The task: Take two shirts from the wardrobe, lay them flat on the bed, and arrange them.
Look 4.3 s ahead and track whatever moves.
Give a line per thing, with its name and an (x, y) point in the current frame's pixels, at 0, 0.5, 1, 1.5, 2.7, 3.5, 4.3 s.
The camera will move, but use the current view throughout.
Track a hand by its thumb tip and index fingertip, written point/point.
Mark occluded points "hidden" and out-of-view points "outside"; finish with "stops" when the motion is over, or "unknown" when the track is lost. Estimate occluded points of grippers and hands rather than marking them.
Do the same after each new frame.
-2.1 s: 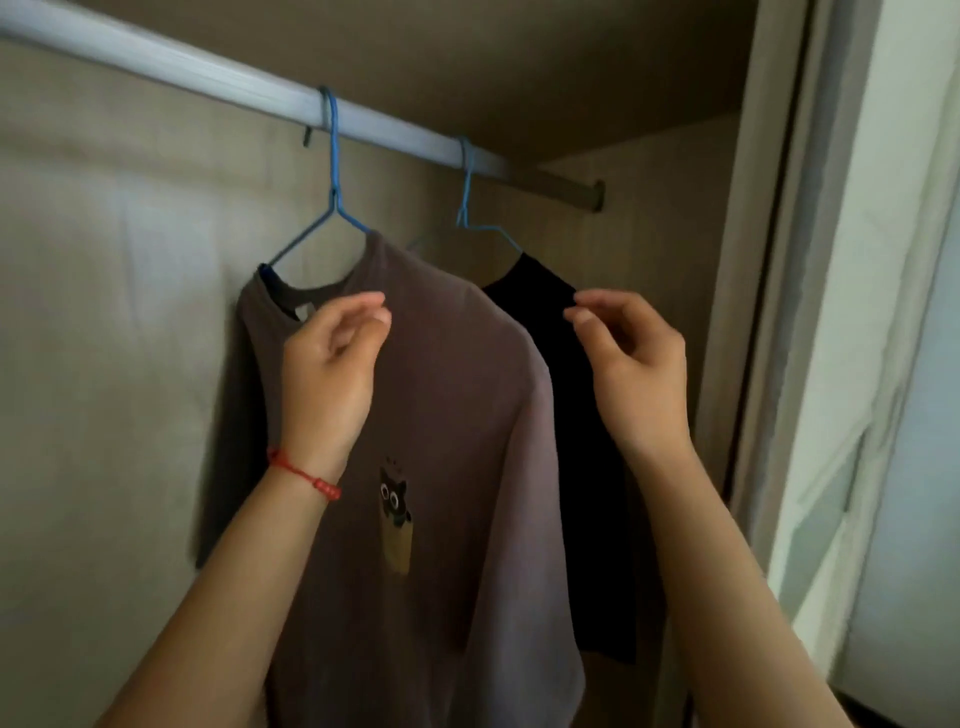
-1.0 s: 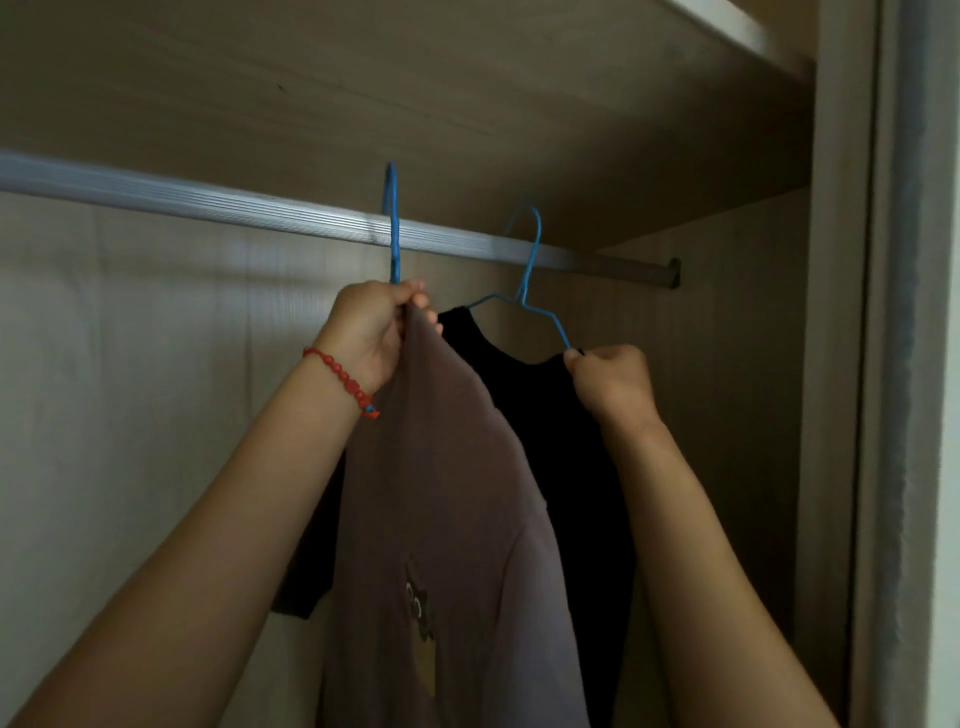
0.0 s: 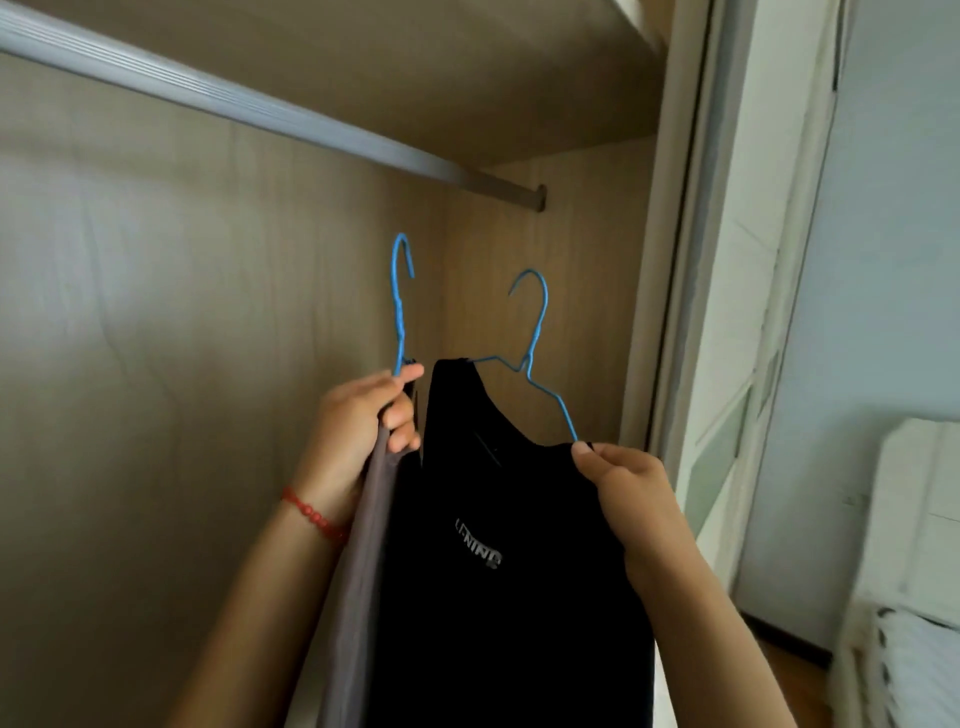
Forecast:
grey-purple cat-print T-shirt on blue hanger: (353, 615) outside outside hidden hidden hidden hidden
black Li-Ning T-shirt on blue hanger: (502, 608) outside hidden hidden hidden hidden hidden
left hand: (400, 376)/(428, 369) (598, 648)/(643, 643) outside unknown
right hand: (567, 449)/(549, 476) outside unknown

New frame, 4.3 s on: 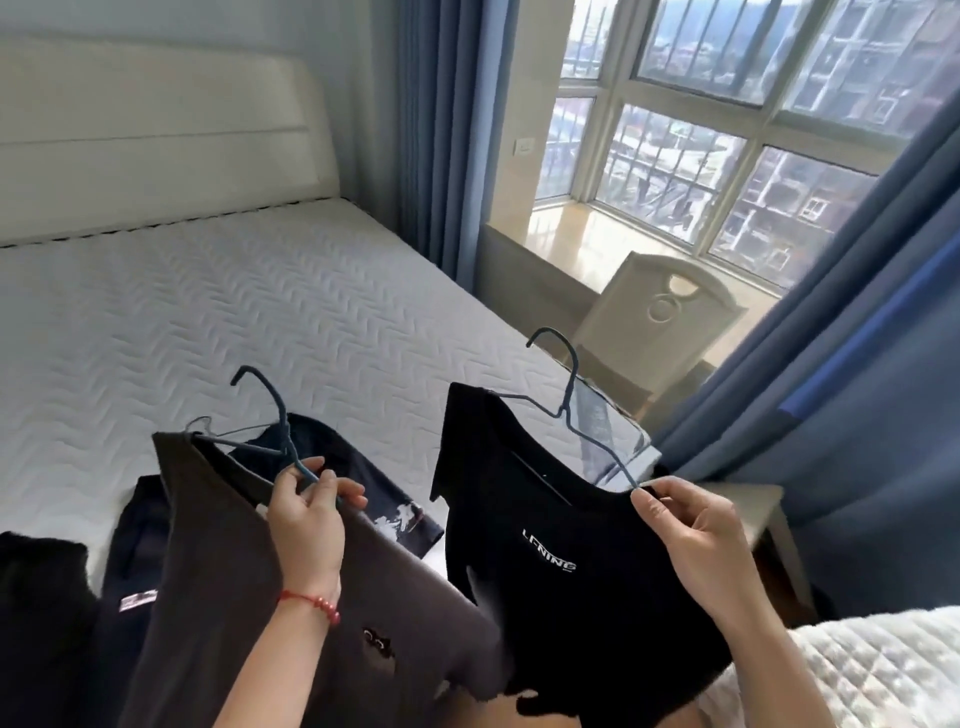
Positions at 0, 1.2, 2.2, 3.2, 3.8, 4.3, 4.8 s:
grey-purple cat-print T-shirt on blue hanger: (330, 645) (348, 646) (290, 593) stops
black Li-Ning T-shirt on blue hanger: (578, 600) (560, 442) (550, 417) (702, 279) (784, 266) (679, 318) (573, 368)
left hand: (324, 472)/(326, 460) (355, 464)/(351, 465) (454, 374)/(455, 379) (626, 208)/(616, 214) (695, 183)/(675, 192) (585, 255)/(577, 261) (499, 322)/(499, 331)
right hand: (622, 487)/(621, 507) (567, 366)/(575, 371) (564, 322)/(566, 322) (717, 206)/(727, 205) (792, 175)/(804, 173) (659, 229)/(665, 228) (559, 294)/(560, 296)

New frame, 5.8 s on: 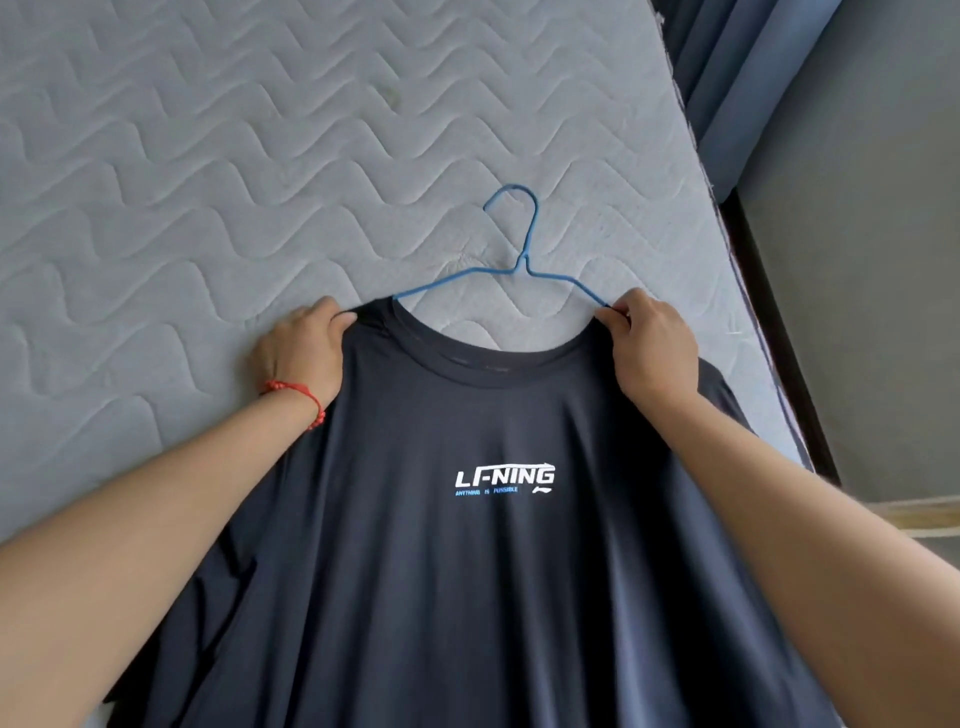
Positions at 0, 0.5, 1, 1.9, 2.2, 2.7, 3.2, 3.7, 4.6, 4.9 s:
black Li-Ning T-shirt on blue hanger: (487, 578) (505, 610) (491, 626) (498, 632) (488, 621) (501, 642) (501, 644) (501, 644) (519, 626) (525, 637)
left hand: (344, 306)/(325, 323) (410, 365)/(390, 325) (588, 553)/(567, 482) (584, 549)/(567, 477) (586, 549)/(570, 479) (588, 551)/(570, 478) (587, 553)/(570, 483) (223, 520)/(202, 481) (19, 545)/(0, 572) outside
right hand: (604, 302)/(620, 315) (841, 393)/(820, 373) (729, 502)/(759, 545) (748, 503)/(759, 445) (856, 532)/(795, 562) outside/(958, 546) (745, 517)/(789, 464) (533, 506)/(565, 444) stops

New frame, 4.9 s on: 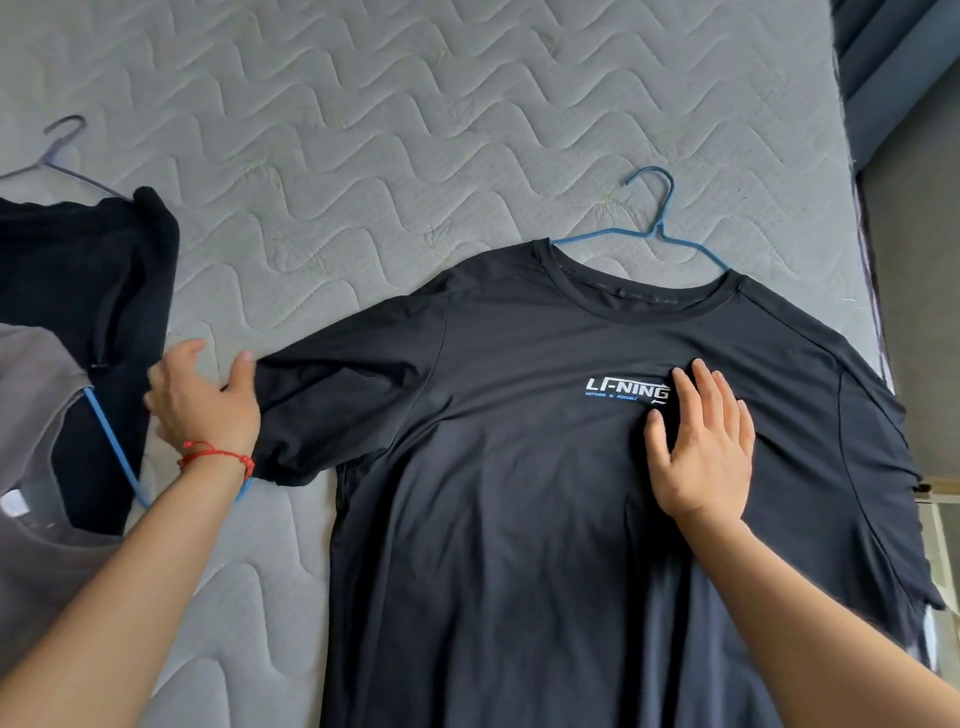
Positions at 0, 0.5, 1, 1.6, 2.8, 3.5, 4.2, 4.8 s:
grey-purple cat-print T-shirt on blue hanger: (30, 563) (30, 563) (30, 563) (30, 563) (30, 563) (30, 563) outside outside
black Li-Ning T-shirt on blue hanger: (600, 518) (600, 518) (600, 518) (562, 586) (593, 596) (642, 441) stops
left hand: (248, 356)/(203, 345) (228, 323)/(187, 310) (433, 693)/(414, 626) outside outside outside/(29, 562) (31, 380)/(64, 370) outside
right hand: (656, 411)/(680, 374) (661, 411)/(680, 369) outside/(765, 682) outside outside outside/(165, 693) (81, 667)/(136, 635) outside

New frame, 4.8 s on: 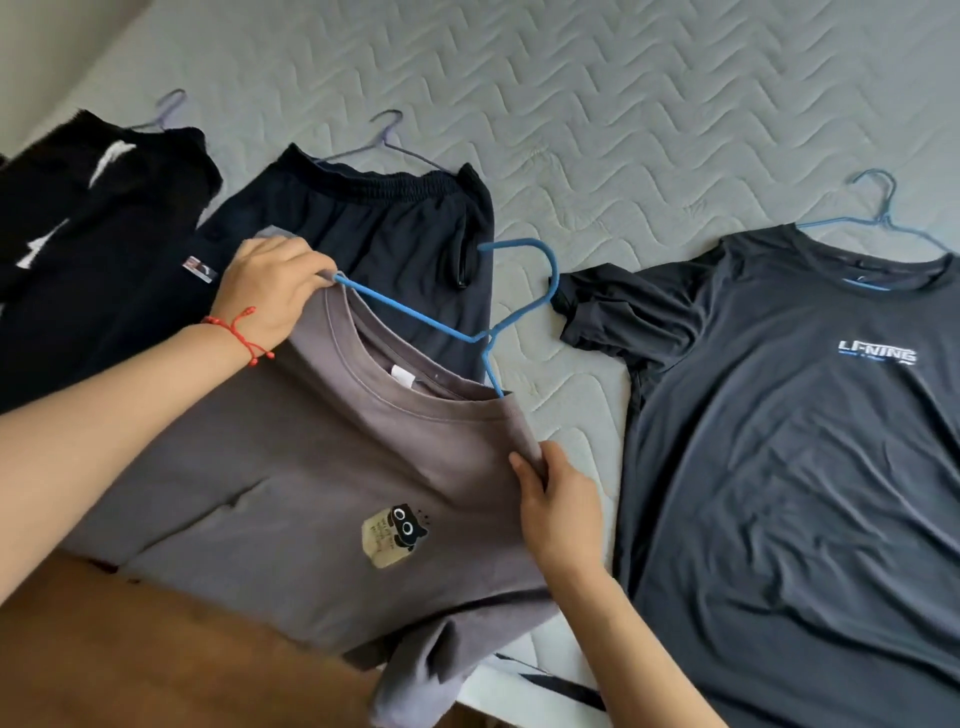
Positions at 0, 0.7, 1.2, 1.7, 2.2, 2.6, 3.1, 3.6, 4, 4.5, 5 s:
grey-purple cat-print T-shirt on blue hanger: (285, 503) (500, 416) (532, 370) (533, 397) (527, 405) (530, 412) (526, 412) (521, 410) (509, 425) stops
left hand: (330, 273)/(325, 277) (448, 186)/(447, 180) (446, 188)/(437, 176) (320, 300)/(312, 306) (303, 283)/(300, 278) (301, 264)/(292, 286) (265, 263)/(275, 293) (446, 394)/(423, 371) (556, 492)/(549, 443) (554, 488)/(547, 440) (557, 474)/(547, 438)
right hand: (516, 448)/(539, 482) (692, 242)/(704, 254) (695, 241)/(726, 233) (752, 368)/(788, 371) (752, 387)/(781, 388) (514, 398)/(534, 373) (519, 392)/(540, 373) (589, 386)/(599, 363) (762, 406)/(806, 406) (849, 389)/(824, 426) (829, 422)/(855, 392)

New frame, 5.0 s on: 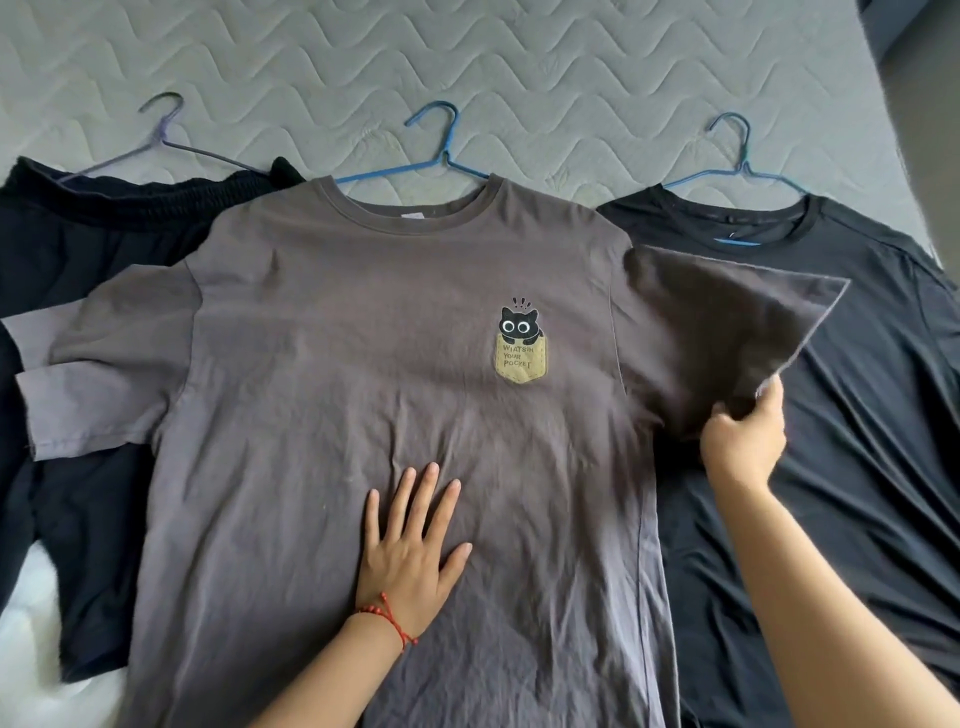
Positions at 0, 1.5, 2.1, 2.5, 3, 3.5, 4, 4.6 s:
grey-purple cat-print T-shirt on blue hanger: (405, 465) (441, 465) (441, 465) (440, 467) (415, 453) (385, 465) (389, 475) (388, 456)
black Li-Ning T-shirt on blue hanger: (833, 458) (833, 458) (833, 458) (833, 458) (833, 458) (833, 458) (796, 375) (862, 365)
left hand: (461, 530)/(445, 482) (378, 523)/(357, 461) (420, 413)/(403, 363) (422, 419)/(404, 363) (399, 306)/(385, 303) (457, 256)/(488, 242) (445, 275)/(479, 265) (454, 244)/(493, 236)
right hand: (732, 409)/(751, 369) (468, 507)/(492, 464) (497, 245)/(507, 222) (518, 186)/(528, 176) (524, 184)/(525, 189) (654, 204)/(648, 222) (786, 212)/(791, 187) (833, 191)/(820, 198)

